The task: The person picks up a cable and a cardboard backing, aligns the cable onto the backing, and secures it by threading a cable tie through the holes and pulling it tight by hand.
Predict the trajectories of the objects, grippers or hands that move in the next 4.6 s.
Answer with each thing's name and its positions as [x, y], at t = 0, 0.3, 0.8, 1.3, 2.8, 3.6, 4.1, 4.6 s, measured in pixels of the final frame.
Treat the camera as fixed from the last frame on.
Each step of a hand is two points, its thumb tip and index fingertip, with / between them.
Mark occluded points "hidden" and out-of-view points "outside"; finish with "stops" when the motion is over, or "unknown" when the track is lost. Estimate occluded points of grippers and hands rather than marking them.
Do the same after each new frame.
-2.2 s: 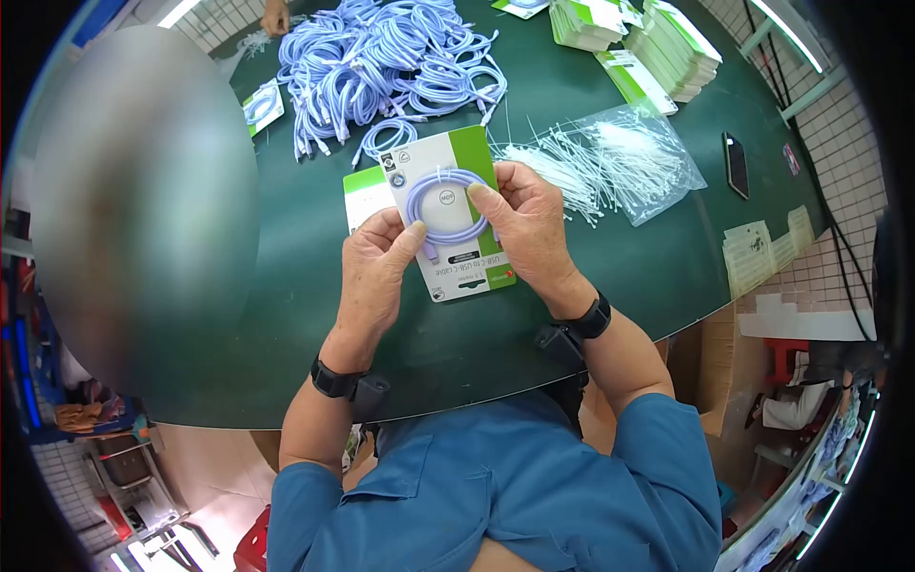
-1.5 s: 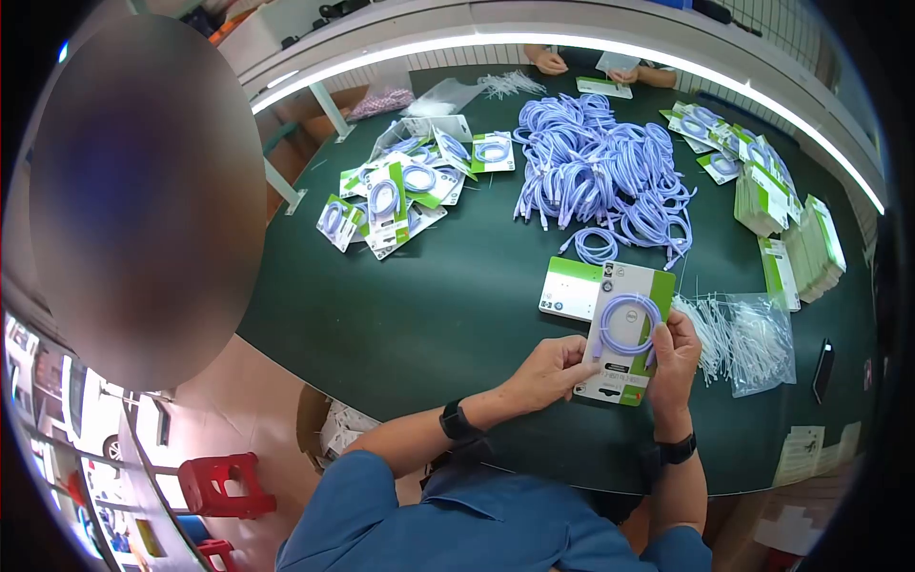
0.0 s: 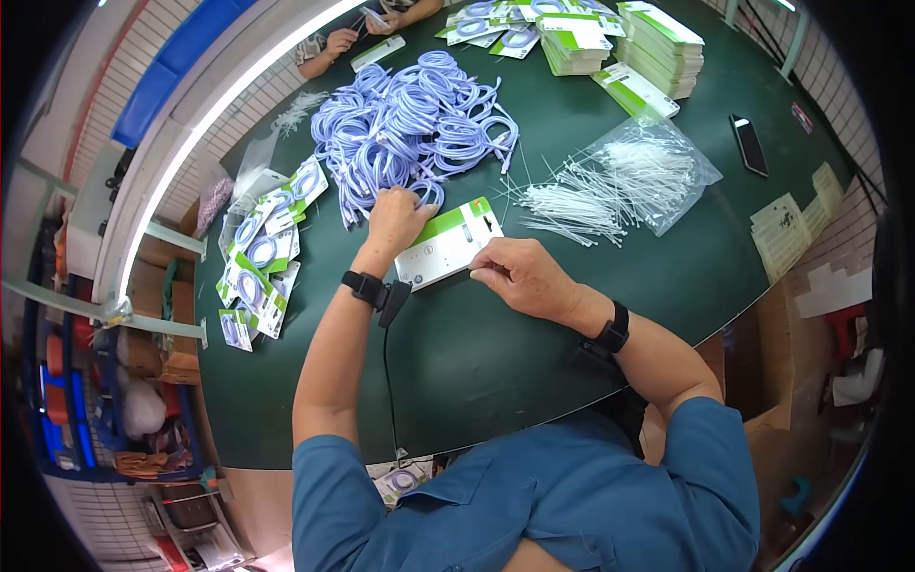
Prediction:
coiled purple cable: [423, 194] [386, 177] [469, 257] [459, 263] [461, 247] [449, 283] [455, 294] [457, 304]
left hand: [428, 205]/[409, 203] [387, 155]/[400, 178] [434, 233]/[461, 246] [438, 251]/[445, 226] [481, 273]/[465, 240] [403, 275]/[442, 285] [408, 273]/[449, 261] [417, 267]/[459, 277]
right hand: [477, 274]/[480, 268] [478, 271]/[481, 262] [486, 245]/[472, 241] [479, 258]/[464, 253] [485, 271]/[473, 253] [465, 274]/[449, 283] [466, 272]/[469, 304] [465, 279]/[469, 308]

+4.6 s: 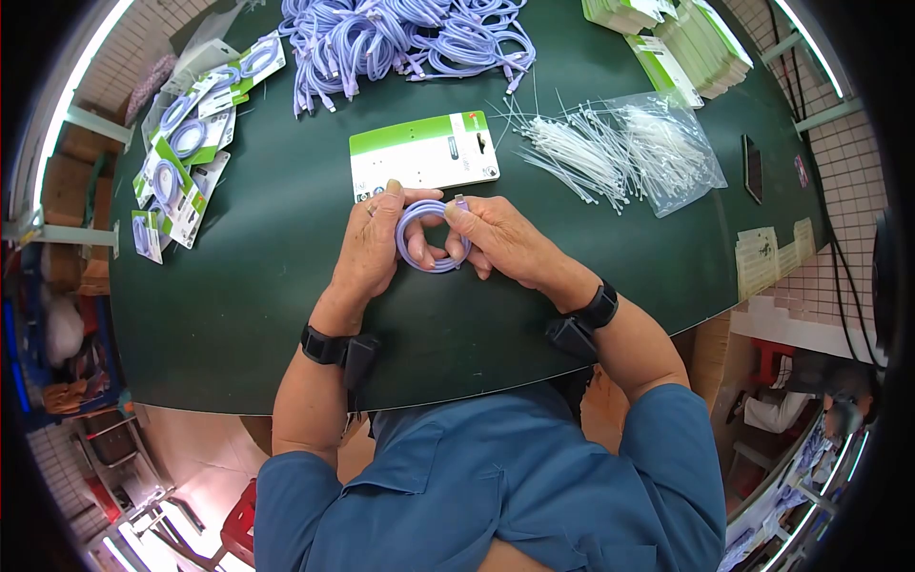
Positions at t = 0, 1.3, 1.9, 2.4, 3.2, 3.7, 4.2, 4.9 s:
coiled purple cable: [432, 236] [442, 231] [447, 237] [446, 240] [467, 175] [466, 181] [465, 187] [450, 213]
left hand: [389, 178]/[437, 201] [442, 211]/[429, 173] [438, 204]/[452, 197] [441, 211]/[452, 205] [446, 223]/[415, 153] [499, 243]/[505, 162] [481, 237]/[491, 226] [438, 277]/[461, 261]
right hand: [450, 206]/[443, 242] [454, 231]/[471, 256] [456, 221]/[466, 252] [458, 235]/[466, 257] [488, 173]/[478, 200] [487, 185]/[478, 161] [501, 205]/[483, 145] [476, 268]/[470, 240]

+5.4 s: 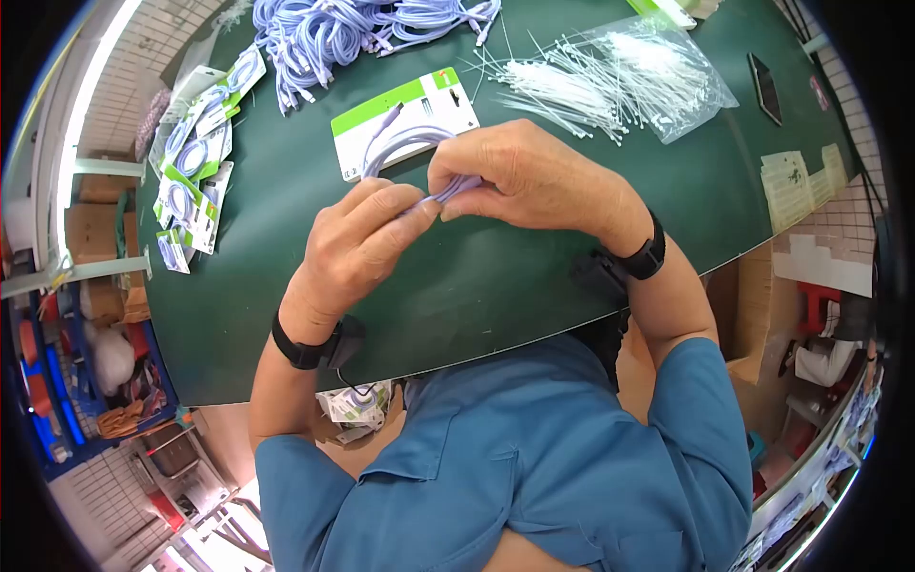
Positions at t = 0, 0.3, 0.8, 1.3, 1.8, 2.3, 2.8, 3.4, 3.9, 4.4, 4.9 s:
coiled purple cable: [417, 164] [421, 164] [420, 140] [473, 61] [478, 50] [404, 145] [420, 108] [393, 165] [416, 133] [402, 153] [399, 165]
green and white backing card: [405, 123] [405, 123] [405, 123] [405, 123] [411, 114] [428, 197] [396, 199] [395, 201] [412, 152] [408, 164] [404, 175]
left hand: [417, 220]/[432, 202] [422, 220]/[435, 203] [423, 203]/[435, 186] [416, 152]/[403, 87] [392, 134]/[388, 95] [422, 211]/[418, 202] [429, 263]/[417, 232] [385, 226]/[400, 205] [415, 166]/[417, 131] [392, 157]/[390, 142] [387, 161]/[392, 157]
right hand: [452, 210]/[447, 187] [463, 207]/[457, 189] [456, 190]/[454, 175] [488, 105]/[495, 91] [492, 93]/[499, 81] [429, 178]/[427, 164] [430, 151]/[435, 133] [426, 208]/[424, 194] [442, 178]/[443, 163] [424, 197]/[415, 181] [428, 203]/[411, 188]

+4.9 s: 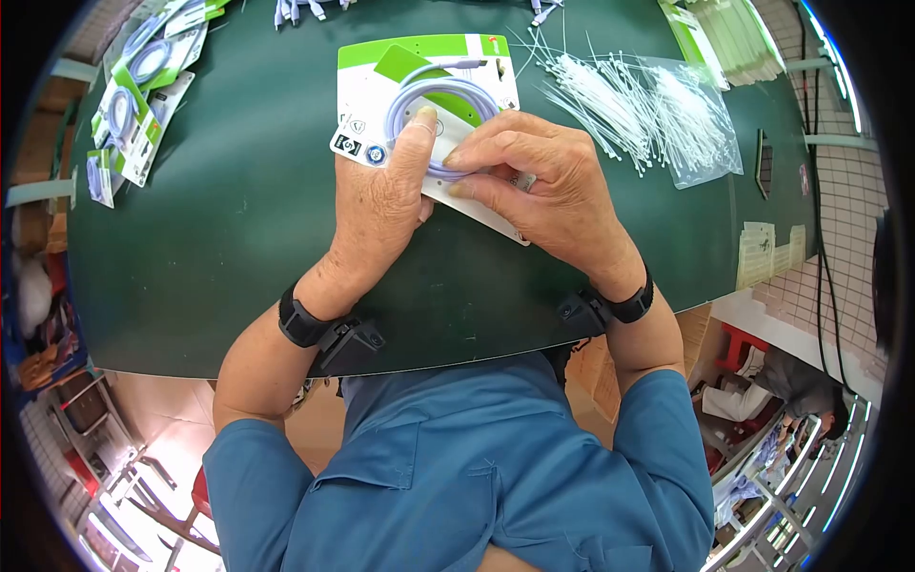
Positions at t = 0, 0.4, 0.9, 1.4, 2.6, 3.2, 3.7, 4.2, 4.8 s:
coiled purple cable: [442, 127] [443, 128] [436, 112] [386, 89] [404, 111] [412, 136] [460, 227] [495, 235] [518, 259]
green and white backing card: [442, 142] [441, 141] [442, 118] [409, 100] [425, 120] [431, 136] [470, 197] [506, 201] [512, 229]
white cable tie: hidden hidden hidden hidden [601, 88] [623, 65] [619, 89] [598, 70] [567, 75]
left hand: [429, 118]/[427, 114] [437, 130]/[431, 114] [418, 122]/[409, 91] [381, 92]/[366, 45] [393, 110]/[365, 64] [395, 125]/[365, 71] [437, 216]/[440, 176] [475, 223]/[480, 187] [491, 243]/[520, 203]
right hand: [464, 186]/[455, 163] [461, 190]/[456, 163] [468, 164]/[469, 149] [595, 132]/[606, 129] [603, 88]/[601, 81] [625, 70]/[620, 57] [614, 84]/[594, 75] [614, 87]/[588, 77] [575, 93]/[570, 97]

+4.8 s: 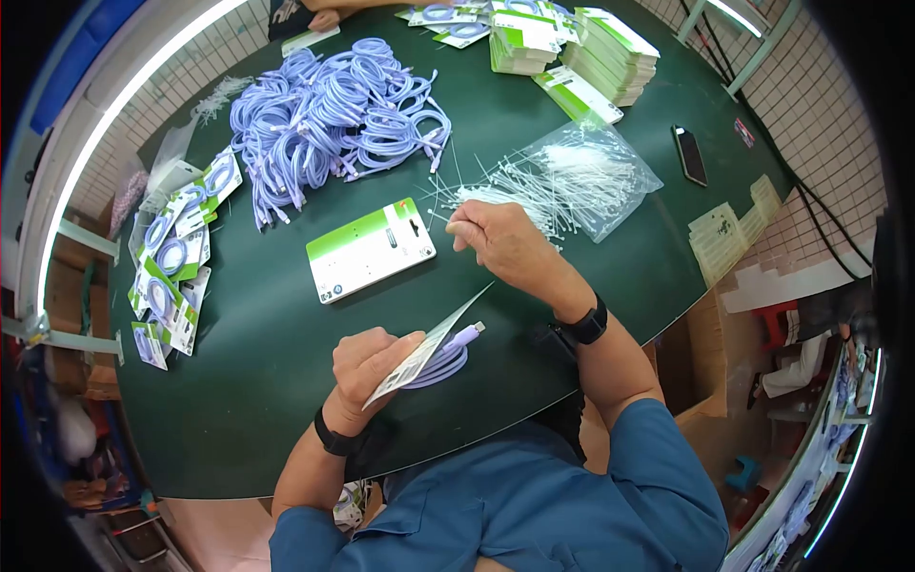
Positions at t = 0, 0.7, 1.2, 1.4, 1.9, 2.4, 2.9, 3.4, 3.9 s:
coiled purple cable: [436, 363] [526, 399] [526, 396] [524, 396] [524, 396] [521, 388] [362, 245] [385, 235] [388, 240]
green and white backing card: [426, 346] [466, 391] [463, 394] [463, 393] [462, 395] [460, 386] [381, 243] [397, 232] [395, 236]
white cable tie: [445, 219] [437, 323] [438, 323] [438, 320] [444, 350] [438, 341] [387, 310] [405, 294] [405, 303]
left hand: [420, 358]/[420, 330] [446, 400]/[466, 379] [443, 399]/[464, 379] [445, 398]/[463, 377] [446, 397]/[461, 376] [451, 383]/[456, 366] [353, 244]/[342, 219] [375, 244]/[362, 226] [378, 249]/[371, 238]
right hand: [453, 230]/[455, 232] [435, 335]/[436, 325] [433, 339]/[432, 328] [433, 337]/[431, 325] [444, 361]/[441, 351] [446, 353]/[436, 340] [424, 297]/[423, 291] [418, 287]/[403, 284] [409, 291]/[400, 290]

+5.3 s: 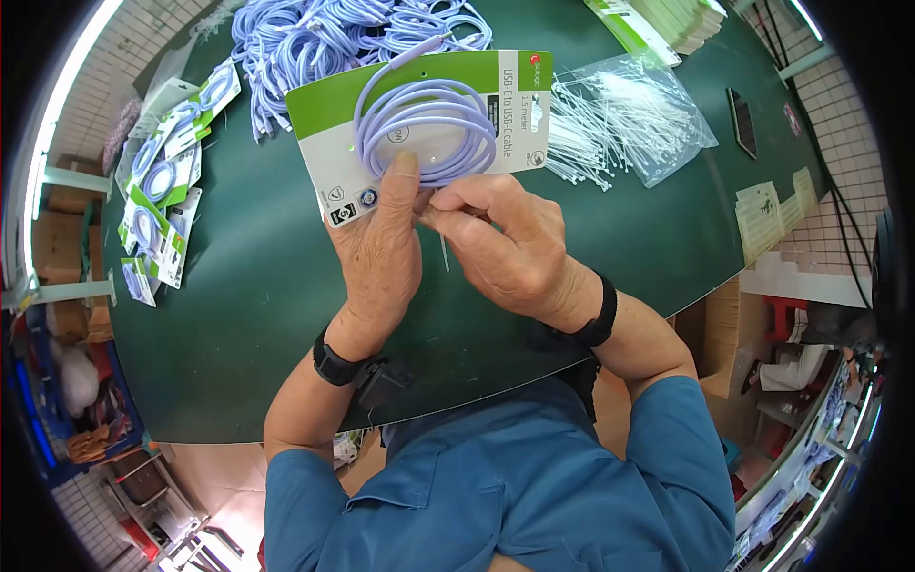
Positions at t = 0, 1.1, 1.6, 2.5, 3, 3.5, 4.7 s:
coiled purple cable: [426, 133] [417, 130] [426, 132] [429, 136] [452, 148] [456, 147] [444, 139]
green and white backing card: [423, 129] [417, 129] [427, 130] [429, 131] [455, 146] [457, 143] [439, 133]
white cable tie: [442, 243] [439, 245] [438, 241] [434, 247] [476, 160] [471, 141] [456, 216]
left hand: [411, 153]/[378, 91] [395, 145]/[381, 100] [398, 154]/[396, 126] [409, 148]/[389, 105] [441, 167]/[422, 124] [442, 167]/[433, 138] [427, 161]/[413, 126]
right hand: [443, 218]/[438, 212] [435, 242]/[437, 242] [433, 241]/[433, 240] [433, 255]/[435, 253] [471, 168]/[493, 155] [478, 167]/[462, 146] [474, 209]/[463, 199]

